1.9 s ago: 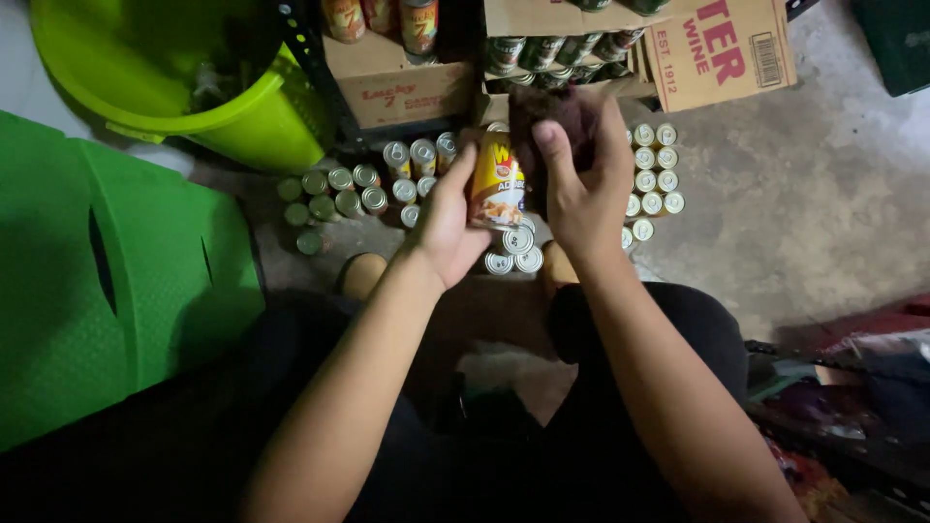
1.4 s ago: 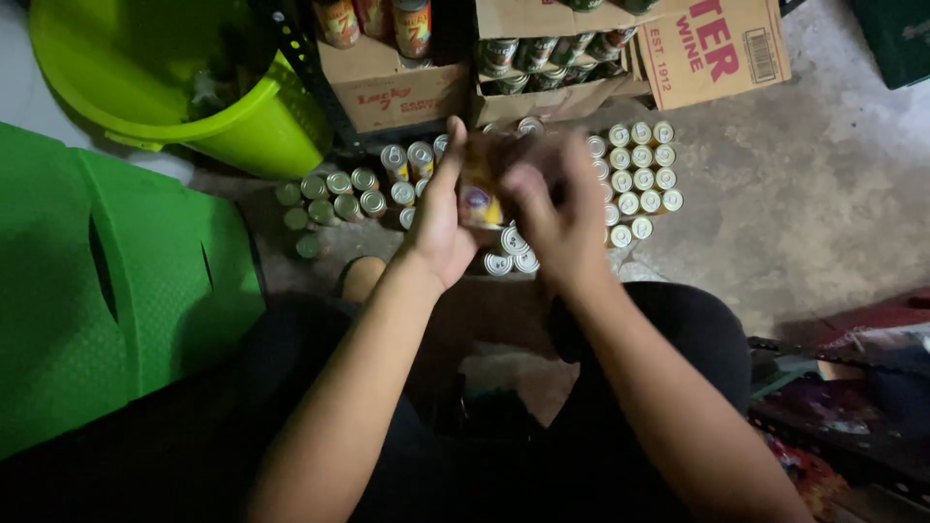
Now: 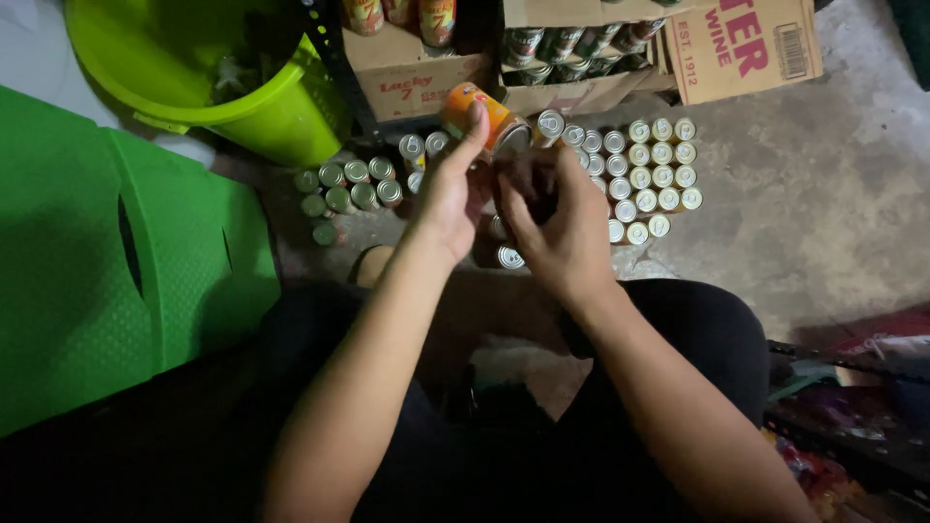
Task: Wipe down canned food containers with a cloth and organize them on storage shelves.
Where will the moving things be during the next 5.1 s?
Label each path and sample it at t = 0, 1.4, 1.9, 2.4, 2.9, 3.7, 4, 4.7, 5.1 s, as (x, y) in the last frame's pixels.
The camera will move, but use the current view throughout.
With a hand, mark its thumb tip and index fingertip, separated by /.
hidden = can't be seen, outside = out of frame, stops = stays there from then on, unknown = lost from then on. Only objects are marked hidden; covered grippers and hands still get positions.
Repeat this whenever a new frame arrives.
dark brown cloth: (529, 185) (557, 169) (527, 190) (552, 181) (586, 162) (560, 174) (546, 182) (593, 160) (705, 127)
yellow-labeled food can: (484, 121) (494, 148) (495, 149) (492, 139) (484, 112) (473, 134) (483, 142) (525, 122) outside
left hand: (482, 113)/(498, 126) (484, 163)/(513, 125) (501, 181)/(517, 126) (477, 168)/(505, 104) (511, 150)/(482, 74) (451, 102)/(505, 86) (457, 108)/(492, 86) (560, 152)/(514, 83) (617, 14)/outside
right hand: (499, 183)/(531, 174) (539, 162)/(556, 149) (512, 200)/(509, 177) (528, 177)/(543, 160) (587, 129)/(572, 122) (550, 144)/(544, 130) (528, 158)/(534, 134) (567, 111)/(592, 110) (669, 106)/(711, 83)

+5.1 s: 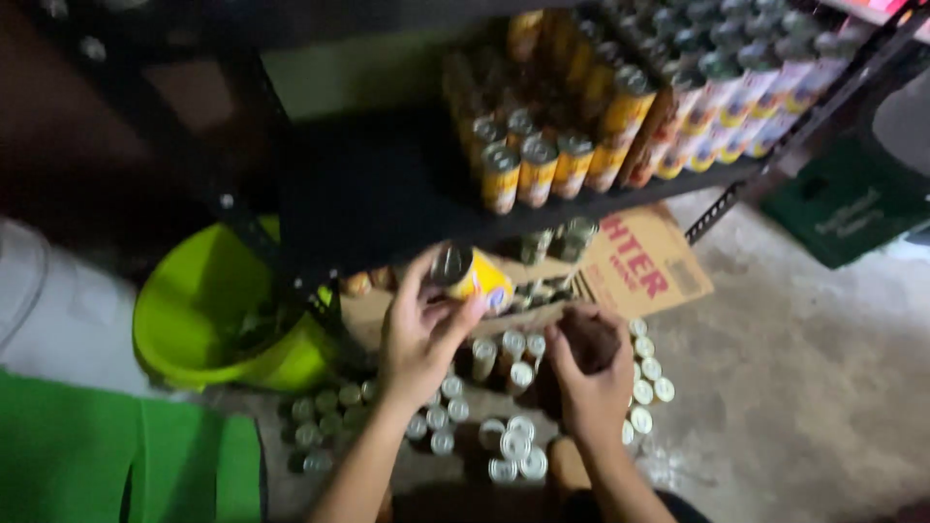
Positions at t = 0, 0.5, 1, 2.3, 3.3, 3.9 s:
dark brown cloth: (584, 346) (578, 333) (549, 354) (517, 356) (468, 344) (424, 373)
yellow-labeled food can: (472, 279) (544, 36) (566, 34) hidden hidden hidden
yellow-labeled food can: (442, 440) (442, 440) (442, 440) (442, 440) (395, 424) (377, 447)
left hand: (479, 308)/(451, 253) (552, 52)/(527, 8) (568, 39)/(550, 3) (400, 466)/(393, 461) (422, 408)/(406, 388) (402, 378)/(439, 371)
right hand: (552, 337)/(576, 315) (542, 333)/(567, 309) (513, 351)/(539, 326) (534, 338)/(519, 340) (486, 320)/(470, 310) (417, 370)/(424, 348)

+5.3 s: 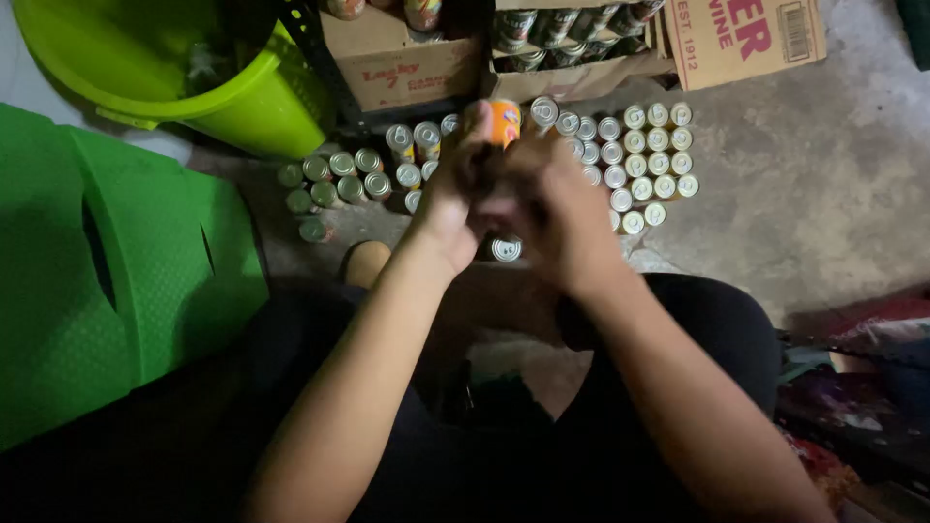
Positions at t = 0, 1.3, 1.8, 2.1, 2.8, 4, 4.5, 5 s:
dark brown cloth: (501, 186) (531, 163) (504, 181) (532, 158) (525, 167) (534, 139) (532, 144) (564, 154)
yellow-labeled food can: (498, 134) (445, 124) (467, 128) (465, 119) (482, 153) (479, 133) (451, 91) (498, 124)
left hand: (476, 110)/(518, 126) (423, 99)/(461, 103) (448, 109)/(485, 115) (448, 107)/(478, 103) (517, 161)/(521, 102) (476, 168)/(500, 95) (492, 111)/(446, 44) (510, 103)/(485, 79)
right hand: (500, 195)/(507, 151) (523, 173)/(544, 128) (506, 196)/(510, 155) (517, 175)/(533, 161) (522, 184)/(518, 141) (528, 142)/(529, 111) (515, 138)/(528, 114) (545, 114)/(561, 113)

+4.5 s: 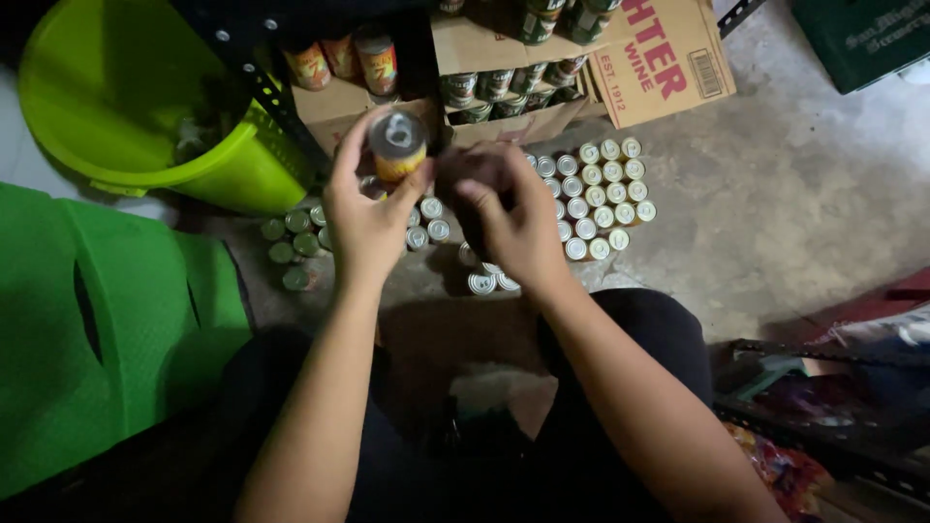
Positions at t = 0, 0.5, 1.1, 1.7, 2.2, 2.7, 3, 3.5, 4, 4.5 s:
dark brown cloth: (474, 186) (507, 192) (510, 189) (519, 179) (545, 163) (544, 162) (537, 158) (542, 149) (551, 159) (546, 160)
yellow-labeled food can: (398, 150) (444, 172) (453, 169) (458, 165) (470, 103) outside outside outside outside hidden
yellow-labeled food can: hidden hidden hidden hidden hidden (422, 221) (422, 221) (422, 221) (422, 221) (374, 254)
left hand: (438, 162)/(392, 113) (450, 154)/(434, 137) (445, 167)/(434, 126) (479, 181)/(449, 127) (502, 130)/(435, 58) outside outside outside outside (368, 250)/(374, 249)
right hand: (458, 182)/(467, 161) (483, 160)/(502, 158) (489, 150)/(501, 152) (485, 157)/(515, 143) (508, 139)/(540, 114) (548, 135)/(543, 138) (536, 131)/(537, 133) (539, 121)/(536, 120) (574, 109)/(556, 116) (570, 145)/(570, 147)

